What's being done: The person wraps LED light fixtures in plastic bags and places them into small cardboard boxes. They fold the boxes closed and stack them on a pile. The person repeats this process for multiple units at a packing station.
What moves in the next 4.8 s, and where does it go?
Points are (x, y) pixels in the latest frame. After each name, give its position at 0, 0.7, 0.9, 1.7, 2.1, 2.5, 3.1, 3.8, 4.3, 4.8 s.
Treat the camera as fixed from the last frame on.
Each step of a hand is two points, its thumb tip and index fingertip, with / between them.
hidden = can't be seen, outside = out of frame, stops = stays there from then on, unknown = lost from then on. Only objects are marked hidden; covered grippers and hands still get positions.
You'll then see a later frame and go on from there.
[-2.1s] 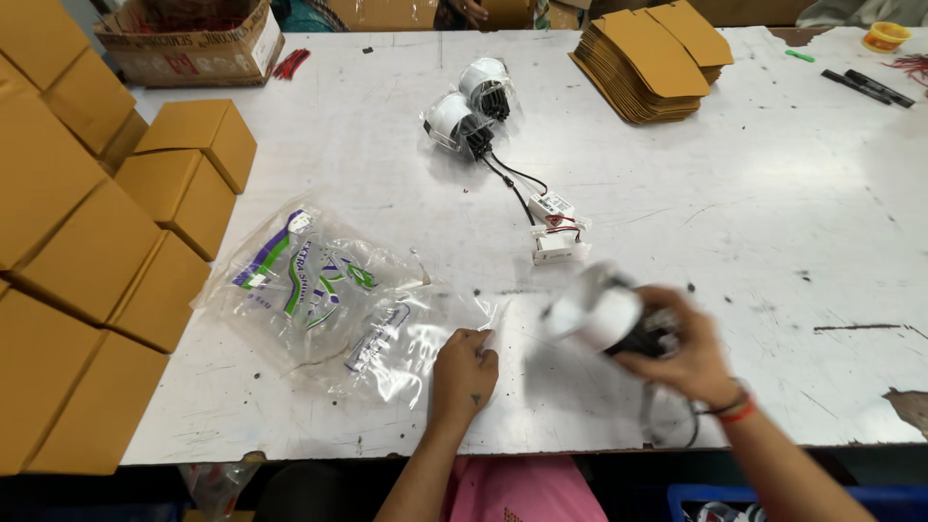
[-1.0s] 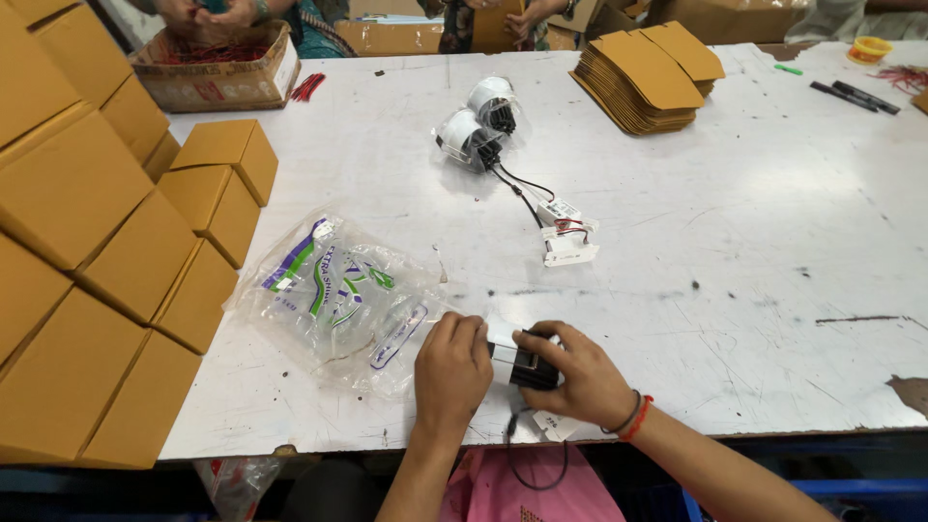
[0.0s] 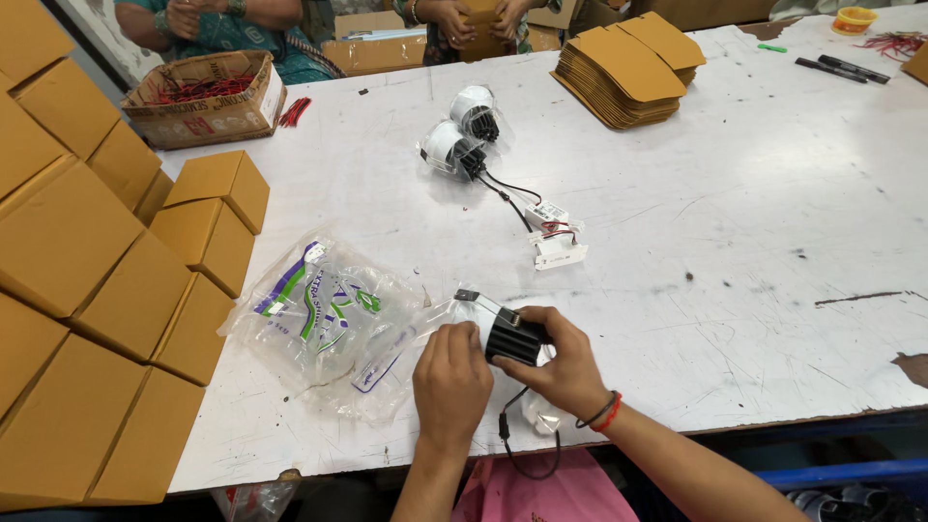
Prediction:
white and black LED light fixture with wired driver: (497, 331) (504, 312) (520, 321) (544, 367) (516, 368) (504, 366) (502, 366) (499, 378) (494, 361) (515, 346)
small clear plastic bag: (442, 319) (452, 311) (446, 300) (457, 337) (448, 329) (443, 330) (440, 319) (442, 332) (487, 356) (525, 341)
left hand: (471, 335)/(472, 332) (497, 342)/(495, 334) (447, 330)/(445, 328) (487, 348)/(494, 342) (469, 350)/(468, 345) (458, 347)/(447, 336) (469, 334)/(463, 334) (456, 357)/(451, 346) (557, 377)/(551, 373) (598, 419)/(602, 413)
right hand: (502, 360)/(522, 320) (511, 342)/(537, 297) (534, 330)/(545, 309) (549, 396)/(577, 359) (528, 405)/(537, 371) (533, 411)/(530, 391) (526, 402)/(522, 380) (514, 415)/(518, 381) (534, 391)/(540, 344) (553, 365)/(546, 338)

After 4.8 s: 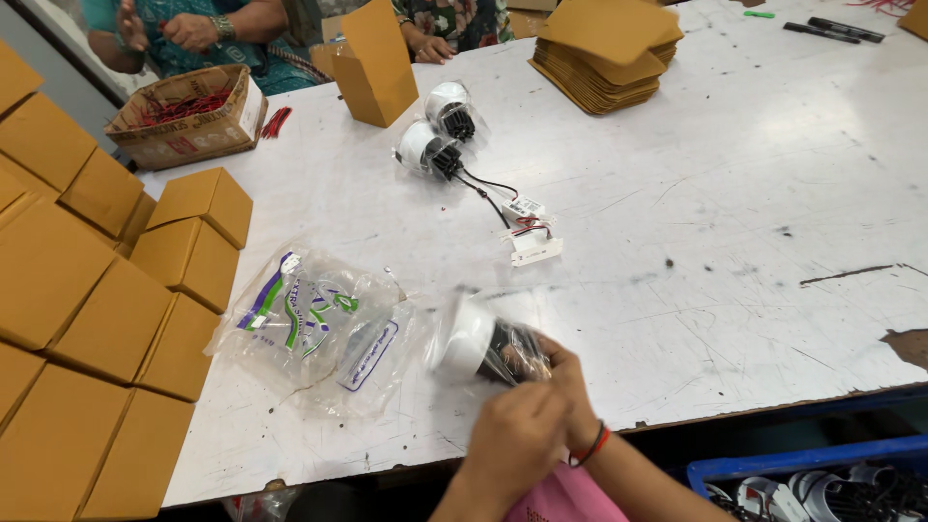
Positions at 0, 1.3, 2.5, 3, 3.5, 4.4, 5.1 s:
white and black LED light fixture with wired driver: (481, 345) (610, 137) (551, 155) (341, 176) (440, 199) (405, 355) (432, 364)
small clear plastic bag: (486, 341) (610, 140) (549, 155) (346, 175) (440, 199) (411, 352) (436, 362)
small brown cardboard box: (376, 75) (376, 75) hidden hidden (275, 271) (372, 345) (386, 357)
left hand: (554, 415)/(556, 409) (409, 185)/(397, 169) unknown
right hand: (519, 362)/(513, 335) (639, 127)/(621, 129) (565, 156)/(568, 144) (349, 174)/(350, 166) (475, 197)/(460, 183) (418, 356)/(425, 309) (429, 328)/(454, 330)

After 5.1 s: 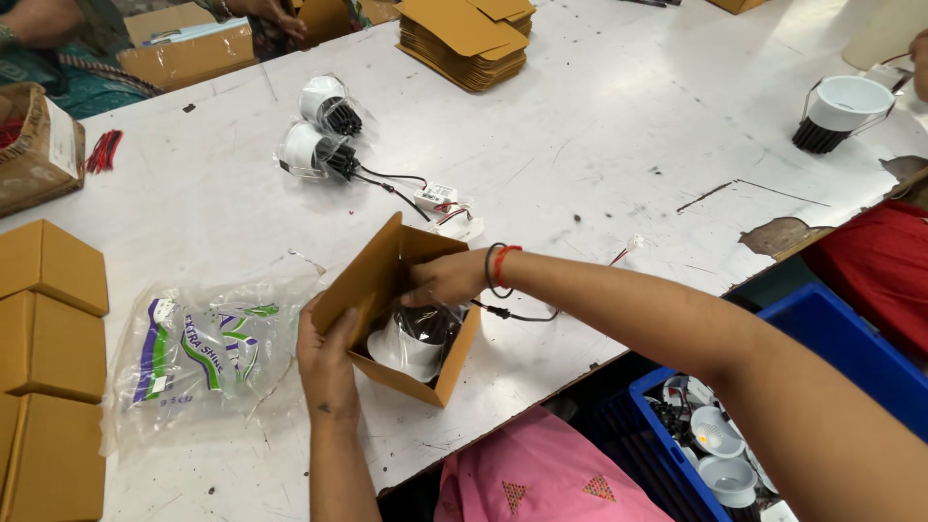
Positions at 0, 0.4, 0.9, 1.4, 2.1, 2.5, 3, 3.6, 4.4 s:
white and black LED light fixture with wired driver: (416, 334) (416, 325) (413, 329) (415, 349) (416, 356) (416, 362) (427, 333) (424, 312) (429, 345)
small clear plastic bag: (419, 331) (417, 322) (413, 326) (415, 349) (416, 356) (416, 362) (427, 330) (419, 314) (429, 348)
left hand: (342, 311)/(333, 287) (338, 323)/(332, 295) (331, 320)/(330, 292) (335, 328)/(344, 307) (333, 331)/(338, 308) (343, 339)/(337, 303) (434, 359)/(427, 334) (463, 293)/(442, 279) (424, 387)/(418, 335)
right hand: (405, 299)/(425, 297) (405, 289)/(412, 283) (403, 279)/(414, 274) (446, 338)/(406, 319) (461, 349)/(422, 326) (463, 360)/(401, 327) (575, 341)/(537, 276) (610, 345)/(564, 315) (578, 300)/(535, 274)

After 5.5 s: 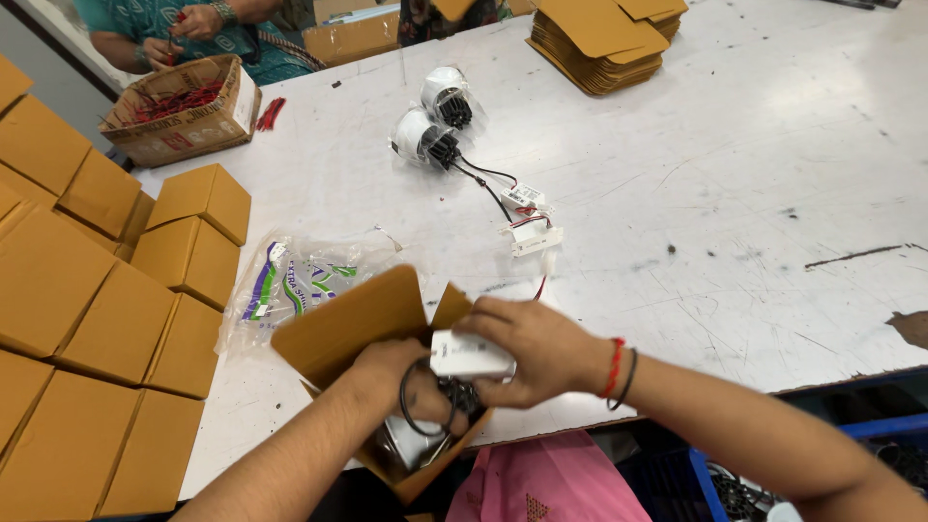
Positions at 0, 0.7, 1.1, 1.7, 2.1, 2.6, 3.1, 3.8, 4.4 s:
white and black LED light fixture with wired driver: (428, 418) (440, 385) (441, 407) (449, 391) (432, 385) (434, 379) (463, 373) (474, 381) (450, 377)
small clear plastic bag: (428, 421) (440, 388) (439, 411) (451, 393) (433, 384) stops
small brown cardboard box: (389, 380) (406, 352) (398, 380) (405, 380) (417, 372) (424, 361) (425, 356) (427, 357) (416, 353)
left hand: (435, 426)/(436, 379) (437, 421)/(429, 360) (444, 432)/(435, 385) (446, 409)/(411, 394) (366, 421)/(301, 370) (421, 404)/(344, 340) (426, 402)/(348, 339) (429, 404)/(354, 335) (425, 401)/(349, 340)
right hand: (483, 386)/(459, 329) (487, 359)/(475, 305) (481, 378)/(467, 318) (486, 363)/(479, 311) (499, 321)/(486, 295) (424, 349)/(408, 334) (462, 340)/(447, 334) (472, 334)/(482, 322) (472, 366)/(470, 327)

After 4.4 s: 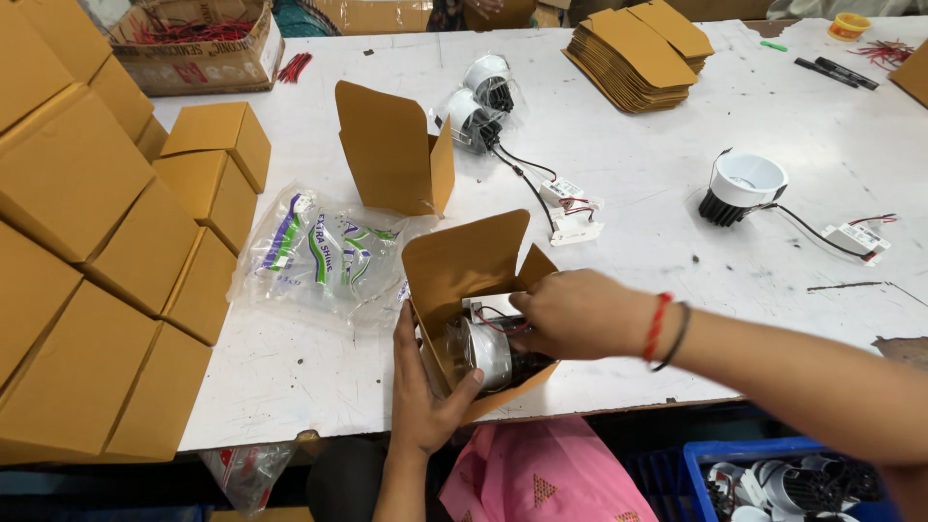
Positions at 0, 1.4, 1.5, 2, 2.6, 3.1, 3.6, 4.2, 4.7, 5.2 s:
white and black LED light fixture with wired driver: (500, 352) (494, 363) (496, 364) (503, 352) (526, 351) (566, 369) (564, 378) (533, 341) (586, 360) (493, 357)
small clear plastic bag: (493, 352) (489, 364) (491, 364) (499, 352) (521, 352) (572, 369) (549, 356) (524, 342) (595, 359) (487, 350)
small brown cardboard box: (478, 322) (495, 334) (498, 332) (514, 325) (539, 324) (551, 344) (519, 316) (498, 361) (462, 364) (486, 359)
left hand: (477, 373)/(404, 302) (472, 369)/(409, 303) (477, 371)/(415, 302) (492, 380)/(426, 301) (523, 413)/(456, 306) (528, 416)/(468, 313) (496, 412)/(415, 295) (424, 363)/(415, 307) (361, 389)/(384, 314) (400, 383)/(416, 317)
right hand: (527, 344)/(524, 305) (539, 378)/(511, 375) (545, 378)/(506, 377) (551, 361)/(515, 352) (564, 358)/(526, 357) (553, 376)/(543, 364) (575, 384)/(540, 360) (540, 351)/(521, 305) (653, 397)/(657, 328) (519, 372)/(498, 320)

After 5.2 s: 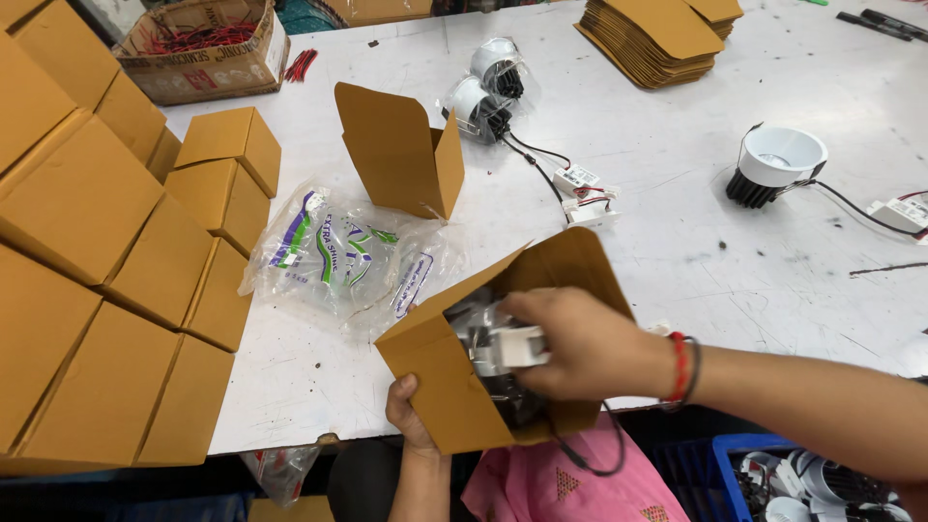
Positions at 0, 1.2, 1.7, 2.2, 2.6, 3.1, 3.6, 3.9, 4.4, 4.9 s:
white and black LED light fixture with wired driver: (496, 355) (530, 331) (530, 333) (522, 332) (541, 340) (548, 345) (539, 380) (546, 397) (535, 405) (551, 413)
small clear plastic bag: (490, 348) (523, 330) (523, 333) (514, 334) (533, 343) (541, 347) (539, 383) (546, 398) (535, 409) (551, 415)
small brown cardboard box: (493, 355) (530, 308) (535, 316) (528, 312) (545, 321) (551, 329) (534, 347) (536, 355) (536, 367) (548, 396)
left hand: (410, 380)/(425, 315) (488, 345)/(449, 320) (482, 356)/(456, 330) (454, 280)/(469, 264) (466, 293)/(475, 273) (489, 296)/(495, 286) (512, 293)/(495, 285) (512, 352)/(493, 308) (523, 353)/(491, 313) (548, 461)/(460, 341)
right hand: (523, 369)/(501, 318) (556, 296)/(548, 288) (557, 307)/(535, 290) (559, 328)/(550, 320) (642, 259)/(627, 243) (609, 256)/(567, 264) (540, 309)/(525, 288) (534, 321)/(525, 304) (539, 359)/(530, 274) (597, 347)/(626, 339)

